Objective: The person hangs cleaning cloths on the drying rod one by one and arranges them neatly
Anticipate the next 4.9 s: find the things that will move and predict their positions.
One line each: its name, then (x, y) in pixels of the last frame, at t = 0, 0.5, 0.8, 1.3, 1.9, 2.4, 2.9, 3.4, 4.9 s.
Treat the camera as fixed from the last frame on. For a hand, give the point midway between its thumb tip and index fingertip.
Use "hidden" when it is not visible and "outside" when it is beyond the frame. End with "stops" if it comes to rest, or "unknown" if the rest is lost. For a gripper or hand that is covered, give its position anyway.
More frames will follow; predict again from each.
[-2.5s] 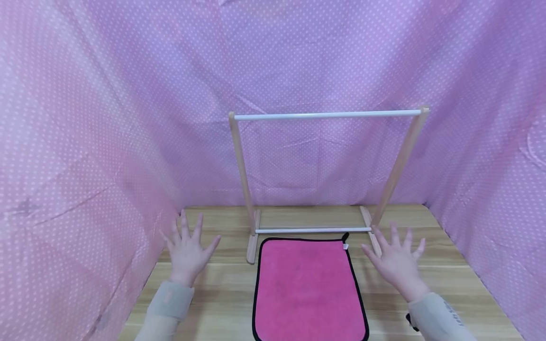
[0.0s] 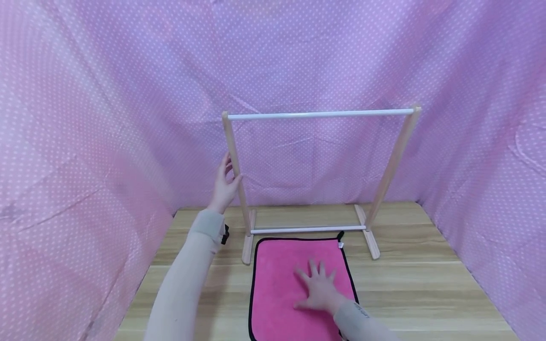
pink cleaning cloth with black trim: (304, 288) (304, 288) (304, 288) (304, 288) (302, 287) (299, 287) (300, 288) (301, 284) (303, 253)
right hand: (292, 289) (291, 293) (291, 293) (291, 294) (292, 294) (297, 292) (300, 291) (297, 286) (300, 246)

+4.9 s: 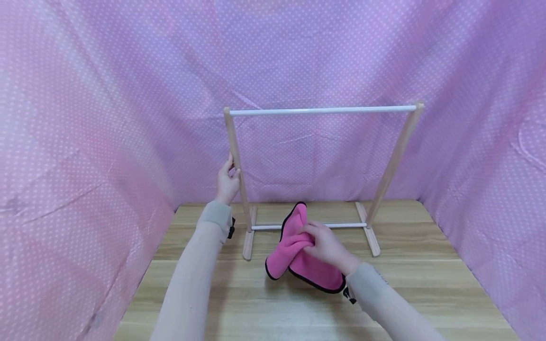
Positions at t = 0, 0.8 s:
pink cleaning cloth with black trim: (304, 249) (299, 196)
right hand: (300, 243) (297, 185)

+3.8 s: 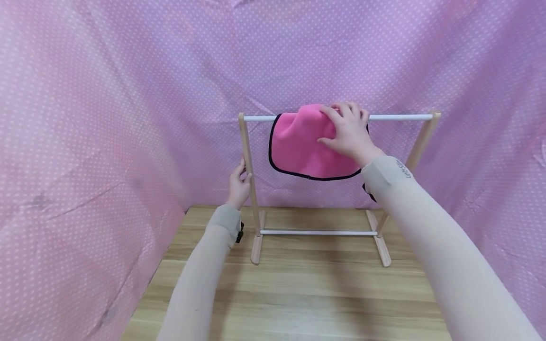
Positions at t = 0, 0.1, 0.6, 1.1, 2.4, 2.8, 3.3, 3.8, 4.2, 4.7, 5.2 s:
left hand: (244, 164) (244, 165) (243, 155) (263, 138) (247, 112) (250, 121) (251, 126) (252, 123) (252, 127) (253, 135) (256, 156)
right hand: (319, 122) (321, 121) (362, 113) (368, 118) (385, 111) (382, 123) (382, 125) (382, 131) (383, 126) (379, 141) (375, 163)

